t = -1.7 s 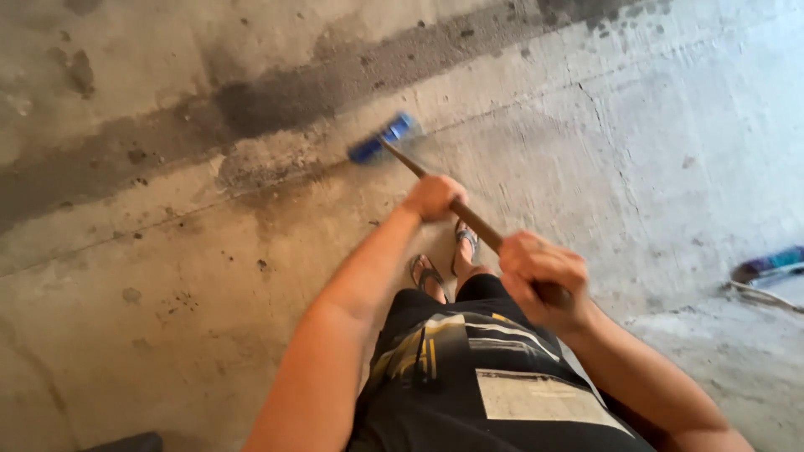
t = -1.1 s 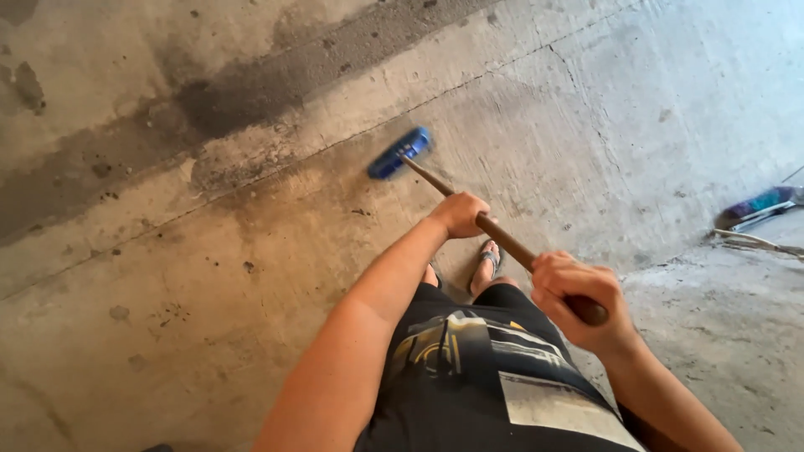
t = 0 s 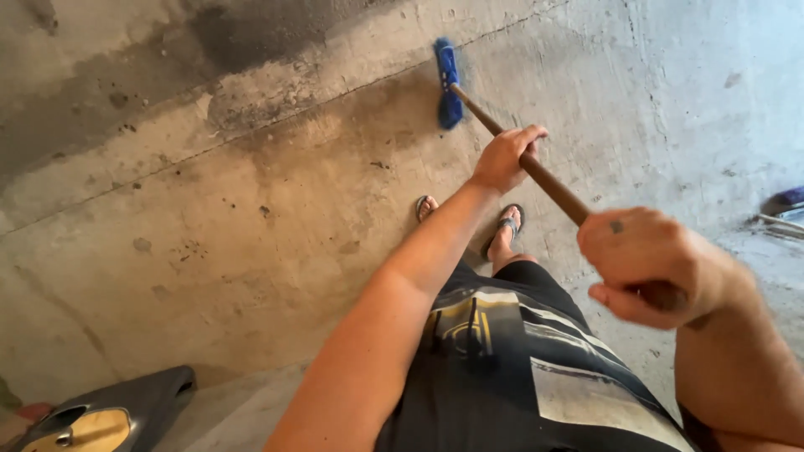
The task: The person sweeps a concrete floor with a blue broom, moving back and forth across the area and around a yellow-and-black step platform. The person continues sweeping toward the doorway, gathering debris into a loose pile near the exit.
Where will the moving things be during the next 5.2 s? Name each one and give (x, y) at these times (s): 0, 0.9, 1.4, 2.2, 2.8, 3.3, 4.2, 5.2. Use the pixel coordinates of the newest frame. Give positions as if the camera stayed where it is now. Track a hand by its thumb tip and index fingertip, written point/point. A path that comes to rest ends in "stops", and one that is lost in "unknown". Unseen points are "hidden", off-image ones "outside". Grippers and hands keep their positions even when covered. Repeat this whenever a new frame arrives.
blue broom with wooden handle: (490, 124) (446, 205) (562, 195) (412, 380) (457, 384) (467, 343) (525, 308) (532, 224)
left hand: (533, 145)/(546, 137) (488, 171)/(479, 171) (586, 161)/(597, 145) (441, 308)/(442, 322) (486, 279)/(484, 287) (471, 261)/(477, 274) (518, 226)/(528, 219) (565, 166)/(568, 161)
right hand: (588, 288)/(640, 296) (608, 195)/(612, 196) outside (503, 395)/(518, 381) (607, 451)/(641, 428) (570, 324)/(588, 300) (730, 288)/(750, 258) outside/(799, 186)

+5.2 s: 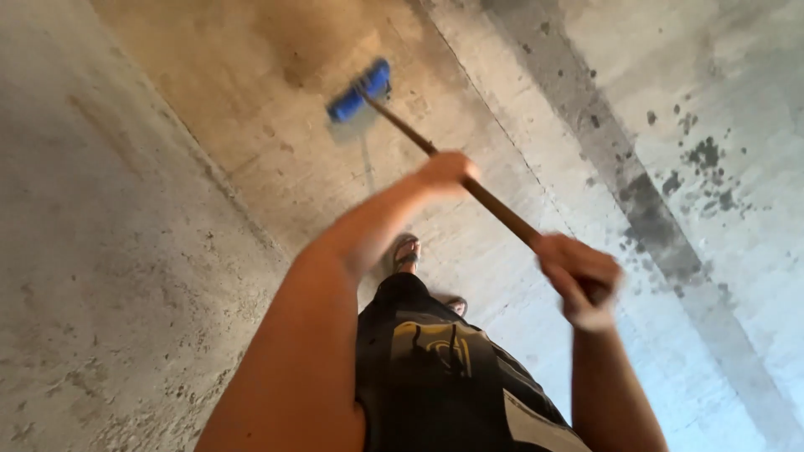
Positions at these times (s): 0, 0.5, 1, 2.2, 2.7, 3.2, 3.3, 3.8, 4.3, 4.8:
blue broom with wooden handle: (422, 143) (502, 215) (552, 204) (455, 218) (550, 253) (365, 219) (369, 247) (496, 317) (455, 304) (553, 366)
left hand: (467, 186)/(470, 190) (524, 262)/(530, 270) (546, 249)/(562, 250) (446, 232)/(446, 241) (559, 285)/(561, 292) (401, 219)/(393, 222) (408, 243)/(400, 246) (529, 272)/(527, 272) (485, 267)/(484, 264) (600, 339)/(594, 348)
right hand: (546, 266)/(543, 269) (617, 361)/(614, 366) (668, 369)/(639, 367) (559, 329)/(556, 335) (708, 438)/(709, 451) (476, 297)/(487, 304) (486, 317)/(500, 321) (666, 348)/(677, 352) (621, 357)/(631, 375) outside

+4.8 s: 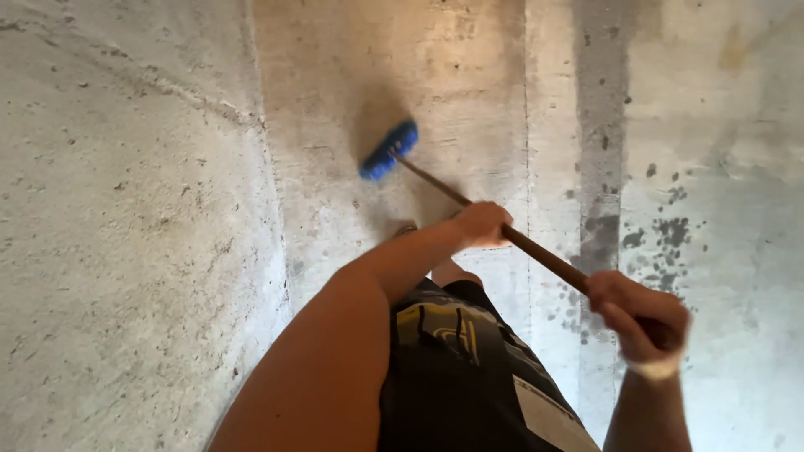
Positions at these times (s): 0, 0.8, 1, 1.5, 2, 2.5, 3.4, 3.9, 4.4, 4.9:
blue broom with wooden handle: (457, 197) (355, 163) (372, 222) (487, 310) (506, 264) (559, 299) (605, 293) (662, 268) (655, 393) (691, 384)
left hand: (508, 239)/(499, 242) (401, 182)/(391, 185) (423, 225)/(406, 234) (513, 298)/(514, 302) (523, 275)/(525, 283) (574, 336)/(588, 334) (579, 338)/(575, 339) (600, 295)/(596, 297) (596, 429)/(581, 410) (622, 370)/(622, 372)
right hand: (605, 314)/(605, 330) (436, 254)/(451, 270) (474, 313)/(492, 326) (659, 423)/(656, 423) (662, 420)/(665, 437) outside outside (703, 431)/(688, 432) outside outside

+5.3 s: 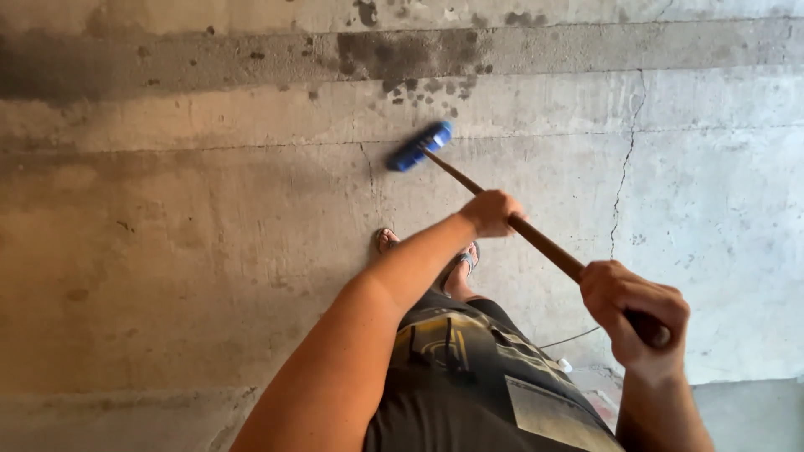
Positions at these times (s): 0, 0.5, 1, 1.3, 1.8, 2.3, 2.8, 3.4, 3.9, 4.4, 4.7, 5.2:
blue broom with wooden handle: (472, 187) (458, 123) (522, 217) (424, 219) (512, 191) (452, 219) (460, 242) (516, 282) (484, 350) (519, 413) (407, 443) outside
left hand: (523, 219)/(502, 227) (468, 164)/(473, 153) (536, 262)/(528, 266) (451, 247)/(467, 212) (537, 217)/(555, 210) (495, 234)/(502, 221) (479, 218)/(474, 204) (540, 224)/(535, 209) (503, 292)/(501, 289) (537, 319)/(536, 315) (419, 368)/(403, 369) (528, 358)/(529, 362)
right hand: (591, 296)/(609, 325) (542, 229)/(546, 258) (627, 377)/(635, 409) (626, 322)/(602, 332) (667, 311)/(668, 325) (671, 316)/(664, 328) (639, 235)/(634, 235) (789, 267)/(781, 259) (624, 324)/(614, 326) outside/(762, 451) outside outside

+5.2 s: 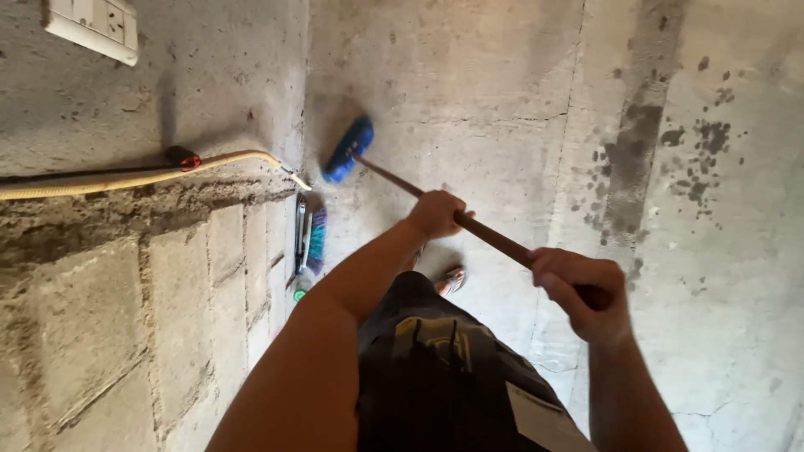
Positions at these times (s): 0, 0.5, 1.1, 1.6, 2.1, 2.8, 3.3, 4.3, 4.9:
blue broom with wooden handle: (415, 191) (422, 142) (455, 294) (455, 305) (511, 369) (546, 414) (522, 360) (525, 286) (522, 388)
left hand: (465, 220)/(455, 223) (457, 178)/(445, 178) (505, 295)/(490, 305) (481, 295)/(470, 296) (534, 353)/(529, 354) (569, 386)/(560, 394) (533, 345)/(533, 346) (498, 309)/(501, 309) (508, 436)/(533, 424)
right hand: (541, 278)/(545, 303) (493, 261)/(491, 280) outside (567, 437)/(571, 445) outside outside outside outside outside

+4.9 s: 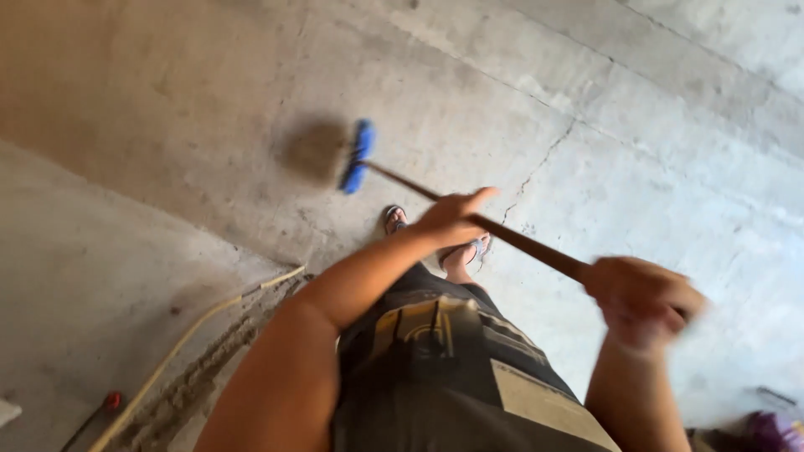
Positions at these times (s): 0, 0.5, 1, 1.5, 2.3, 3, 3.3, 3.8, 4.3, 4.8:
blue broom with wooden handle: (430, 195) (548, 206) (632, 157) (520, 83) outside outside outside outside outside outside
left hand: (487, 227)/(496, 191) (569, 231)/(578, 220) (597, 201)/(625, 191) (537, 134)/(546, 136) (441, 68)/(448, 66) (600, 23)/(625, 20) (447, 27)/(450, 24) outside outside outside
right hand: (620, 296)/(615, 289) (774, 304)/(782, 336) outside (733, 123)/(735, 156) outside/(602, 23) outside outside outside outside outside

